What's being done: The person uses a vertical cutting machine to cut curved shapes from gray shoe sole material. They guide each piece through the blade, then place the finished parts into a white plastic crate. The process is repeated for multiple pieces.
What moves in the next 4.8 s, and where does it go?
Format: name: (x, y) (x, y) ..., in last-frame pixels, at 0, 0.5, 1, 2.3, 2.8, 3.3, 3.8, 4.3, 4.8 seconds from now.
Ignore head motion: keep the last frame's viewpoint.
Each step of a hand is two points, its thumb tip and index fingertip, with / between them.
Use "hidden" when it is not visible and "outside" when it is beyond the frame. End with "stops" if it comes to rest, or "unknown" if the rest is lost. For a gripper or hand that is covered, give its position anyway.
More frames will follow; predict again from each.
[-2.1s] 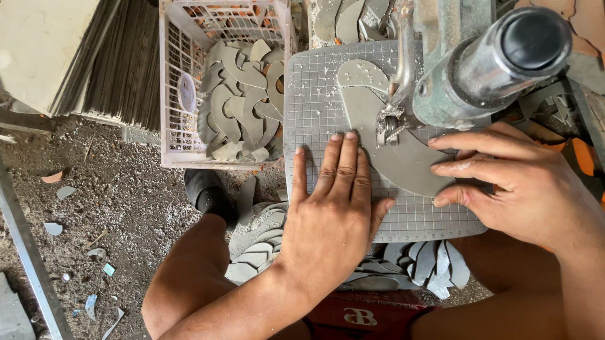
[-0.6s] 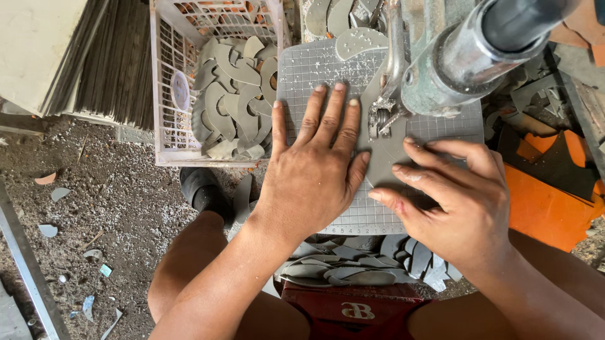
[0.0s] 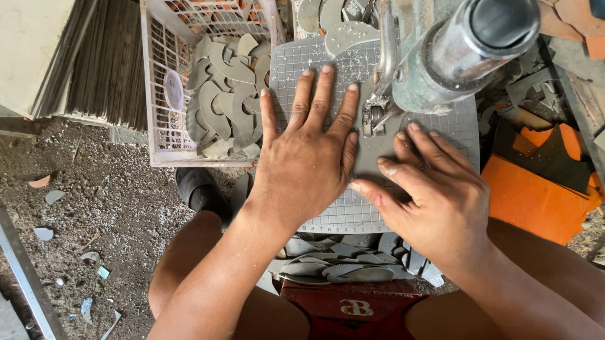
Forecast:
curved gray sole piece: (380, 146) (376, 143) (376, 141) (376, 135) (374, 129) (372, 121) (370, 109) (367, 98) (369, 91)
small rounded gray offcut: (352, 36) (352, 36) (357, 13) hidden hidden hidden hidden hidden hidden
left hand: (351, 137)/(350, 86) (357, 140)/(334, 99) (393, 193)/(354, 153) (368, 161)/(351, 131) (366, 156)/(351, 126) (360, 148)/(352, 118) (360, 140)/(354, 113) (361, 134)/(355, 105) (355, 121)/(357, 97)
right hand: (362, 186)/(386, 162) (428, 129)/(445, 103) (409, 37)/(421, 8) (403, 122)/(416, 104) (408, 120)/(418, 104) (404, 119)/(420, 93) (410, 117)/(423, 94) (415, 113)/(431, 90) (422, 110)/(438, 93)

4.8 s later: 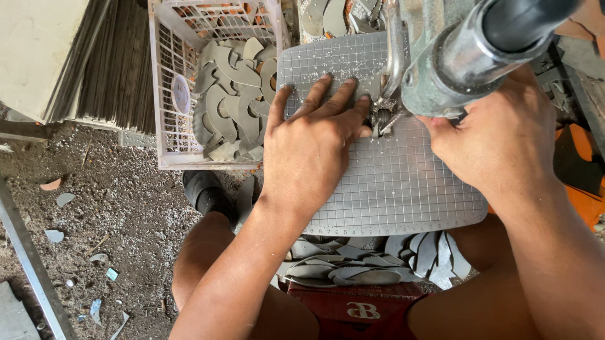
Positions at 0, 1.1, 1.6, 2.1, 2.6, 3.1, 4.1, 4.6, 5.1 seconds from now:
curved gray sole piece: hidden hidden hidden (377, 247) (360, 152) (362, 138) (378, 145) (384, 145) (390, 145)
left hand: (361, 124)/(363, 101) (147, 126)/(141, 127) (156, 149)/(138, 140) (297, 214)/(300, 189) (342, 189)/(326, 158) (346, 168)/(321, 149) (374, 174)/(337, 155) (385, 170)/(343, 159) (394, 165)/(354, 159)
right hand: (427, 113)/(443, 97) (380, 181)/(386, 173) (366, 209)/(372, 204) (458, 253)/(436, 235) (410, 213)/(412, 189) (411, 196)/(410, 174) (439, 155)/(439, 149) (442, 137)/(457, 128) (446, 110)/(446, 97)

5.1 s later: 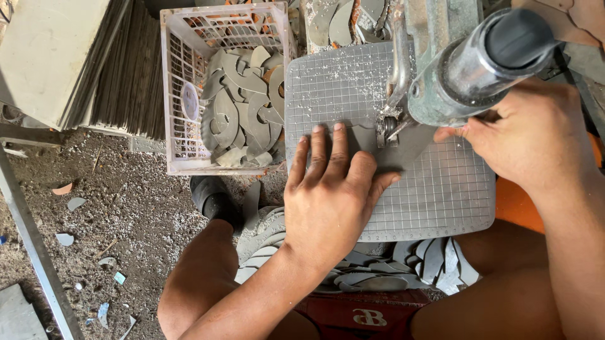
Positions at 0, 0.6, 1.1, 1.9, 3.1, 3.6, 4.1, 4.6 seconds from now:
curved gray sole piece: (392, 153) (386, 153) (381, 157) (382, 147) (379, 121) (377, 130) (369, 121) (365, 112)
left hand: (396, 173)/(357, 167) (360, 195)/(353, 154) (344, 199)/(340, 176) (378, 202)/(356, 191) (416, 186)/(398, 166) (354, 192)/(363, 154) (358, 193)/(362, 155) (362, 190)/(362, 149)
right hand: (447, 119)/(447, 107) (434, 128)/(438, 116) (409, 167)/(425, 139) (411, 141)/(419, 128) (421, 109)/(424, 82) (383, 193)/(413, 168) (391, 182)/(411, 156) (397, 172)/(411, 145)

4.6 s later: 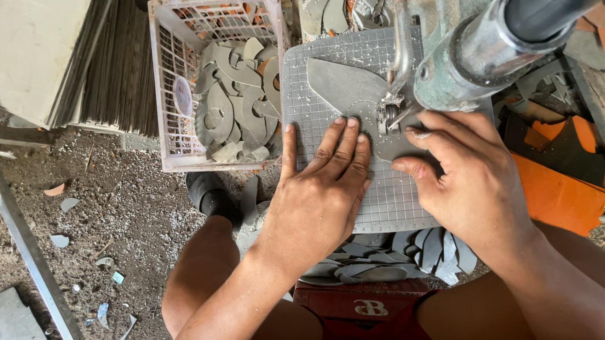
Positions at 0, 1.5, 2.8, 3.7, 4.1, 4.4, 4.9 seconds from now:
curved gray sole piece: (366, 102) (349, 87) hidden hidden hidden hidden hidden
curved gray sole piece: hidden hidden hidden hidden (415, 259) (411, 292) (489, 177)
left hand: (365, 183)/(364, 140) (354, 171)/(357, 126) (233, 119)/(189, 91) (281, 164)/(279, 129) (364, 137)/(372, 91) (272, 25)/outside (241, 112)/(240, 100)
right hand: (400, 163)/(414, 135) (409, 124)/(404, 118) (408, 121)/(397, 104) (409, 184)/(391, 174) (435, 271)/(409, 260) (460, 308)/(431, 297) (476, 256)/(445, 235)

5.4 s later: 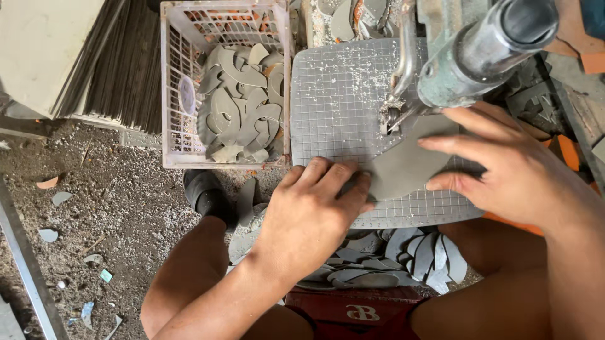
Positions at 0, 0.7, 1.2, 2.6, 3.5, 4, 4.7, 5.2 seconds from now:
curved gray sole piece: (408, 161) (405, 148) (394, 150) (385, 139) (385, 143) stops
left hand: (370, 210)/(363, 180) (371, 186)/(368, 158) (359, 173)/(359, 149) (346, 122)/(321, 87) (381, 196)/(356, 145) (384, 182)/(354, 130) (371, 155)/(352, 104) (366, 140)/(361, 88)
right hand: (439, 184)/(432, 144) (435, 161)/(432, 122) (434, 168)/(432, 128) (396, 174)/(425, 146) (450, 175)/(434, 159) (415, 196)/(419, 169) (388, 198)/(402, 169) (370, 190)/(391, 165)

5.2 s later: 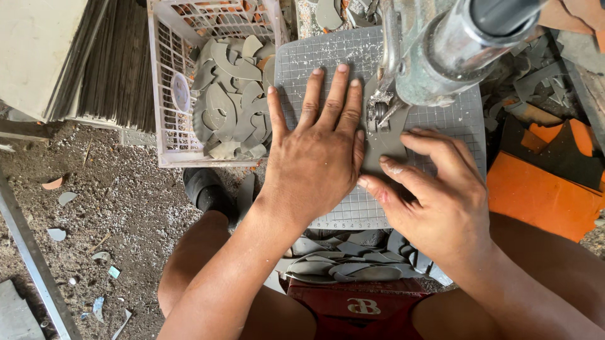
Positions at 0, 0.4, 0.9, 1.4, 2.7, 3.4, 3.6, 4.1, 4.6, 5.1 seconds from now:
curved gray sole piece: (383, 137) (379, 134) (380, 132) (380, 123) (372, 100) (372, 85) (368, 61) (322, 57) (196, 89) (196, 89)
left hand: (359, 134)/(352, 80) (357, 116)/(360, 67) (394, 174)/(358, 145) (383, 159)/(358, 136) (368, 133)/(361, 105) (366, 123)/(363, 92) (358, 95)/(356, 73) (281, 74)/(245, 57) (166, 117)/(157, 121) (211, 182)/(200, 183)
right hand: (365, 185)/(385, 159) (356, 180)/(380, 152) (405, 163)/(406, 110) (400, 161)/(404, 113) (395, 141)/(406, 112) (396, 130)/(407, 111) (395, 127)/(405, 113) (483, 98)/(496, 75) (393, 201)/(391, 190) (335, 219)/(323, 212)

